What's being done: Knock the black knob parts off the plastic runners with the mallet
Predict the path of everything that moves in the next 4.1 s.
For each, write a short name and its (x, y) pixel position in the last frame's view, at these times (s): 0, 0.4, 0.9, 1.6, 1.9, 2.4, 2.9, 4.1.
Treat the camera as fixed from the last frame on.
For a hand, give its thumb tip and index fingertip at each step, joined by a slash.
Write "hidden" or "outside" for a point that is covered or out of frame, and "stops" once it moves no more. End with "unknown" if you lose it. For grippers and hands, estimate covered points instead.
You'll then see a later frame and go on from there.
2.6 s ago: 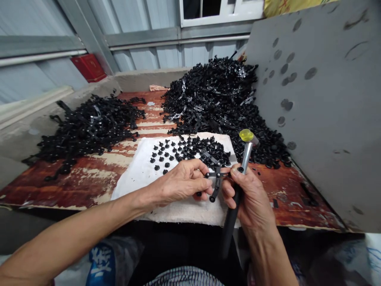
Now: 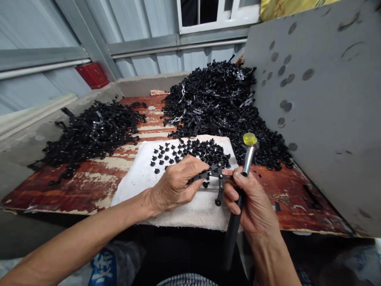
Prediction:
mallet with yellow tip and black grip: (242, 189) (240, 189) (239, 191) (237, 191) (237, 192) (234, 190) (236, 189) (241, 188)
black plastic X-shaped runner: (215, 172) (216, 175) (216, 192) (215, 190) (215, 190) (214, 185) (216, 186) (218, 188)
left hand: (202, 176)/(215, 173) (206, 178)/(214, 175) (204, 182)/(216, 185) (217, 179)/(211, 185) (218, 176)/(210, 183) (215, 179)/(210, 183) (220, 177)/(212, 185) (224, 171)/(221, 188)
right hand: (234, 173)/(238, 177) (231, 172)/(235, 177) (237, 174)/(227, 176) (218, 180)/(223, 179) (221, 180)/(220, 179) (218, 178)/(219, 178) (223, 177)/(220, 172) (230, 173)/(233, 177)

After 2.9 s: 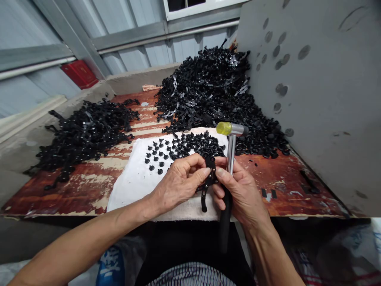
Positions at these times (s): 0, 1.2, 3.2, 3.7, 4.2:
mallet with yellow tip and black grip: (229, 180) (233, 179) (225, 176) (228, 170) (229, 169)
left hand: (212, 169)/(205, 178) (215, 163)/(214, 180) unknown
right hand: (215, 169)/(213, 164) (221, 165)/(226, 168) (231, 146)/(219, 141) (230, 143)/(220, 142) (238, 141)/(226, 136)

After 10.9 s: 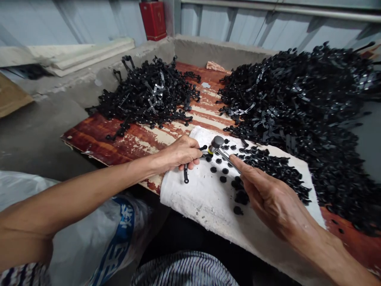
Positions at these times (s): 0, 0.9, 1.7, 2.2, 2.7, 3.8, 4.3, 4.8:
mallet with yellow tip and black grip: (244, 172) (252, 185) (256, 183) (262, 192) (269, 201) (246, 183) hidden hidden
right hand: (247, 178)/(230, 157) (255, 190)/(236, 168) (253, 185)/(239, 164) unknown

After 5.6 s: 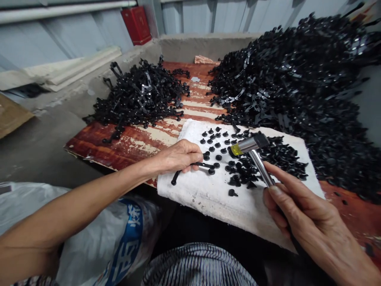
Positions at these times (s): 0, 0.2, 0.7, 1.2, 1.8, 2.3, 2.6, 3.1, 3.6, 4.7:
mallet with yellow tip and black grip: (275, 193) (275, 193) (275, 193) (268, 189) (245, 172) (262, 175) (259, 174) (254, 173) (279, 184) (260, 187)
black plastic X-shaped runner: (192, 164) (191, 164) (192, 165) (191, 164) (189, 164) (190, 165) (190, 165) (208, 177) (228, 168) (219, 158)
left hand: (201, 157)/(200, 165) (201, 158)/(199, 166) (201, 158)/(200, 166) (200, 159)/(196, 165) (199, 160)/(194, 165) (200, 161)/(195, 167) (200, 161)/(194, 168) (219, 172)/(208, 180) (202, 174)/(183, 191) (217, 179)/(217, 177)
right hand: (269, 187)/(259, 167) (269, 186)/(258, 165) (272, 188)/(259, 167) (263, 189)/(249, 162) (255, 181)/(235, 154) (256, 184)/(245, 151) unknown

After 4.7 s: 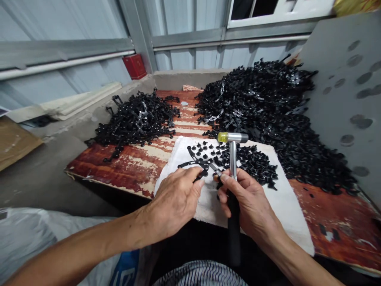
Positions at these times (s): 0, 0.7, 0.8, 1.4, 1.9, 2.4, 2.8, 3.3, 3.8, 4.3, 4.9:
mallet with yellow tip and black grip: (233, 184) (226, 191) (225, 191) (222, 196) (226, 196) (228, 195) (227, 195) (227, 195) (220, 198) stops
black plastic X-shaped runner: (202, 165) (201, 169) (201, 169) (199, 171) (202, 170) (209, 177) (208, 178) (210, 180) (203, 180) stops
left hand: (202, 182)/(204, 182) (213, 178)/(207, 186) (214, 178)/(207, 185) (211, 179)/(205, 183) (213, 183)/(211, 189) (212, 189)/(209, 194) (212, 189)/(210, 195) (212, 190)/(209, 197) (210, 195)/(207, 199) (206, 196)/(208, 200) (206, 198)/(202, 203)
right hand: (220, 172)/(223, 177) (212, 183)/(213, 184) (211, 183)/(211, 185) (204, 194)/(207, 190) (208, 194)/(213, 189) (212, 190)/(214, 189) (210, 192)/(215, 191) (209, 192)/(216, 190) (205, 197)/(209, 195) (204, 198)/(210, 198) (206, 198)/(213, 198)

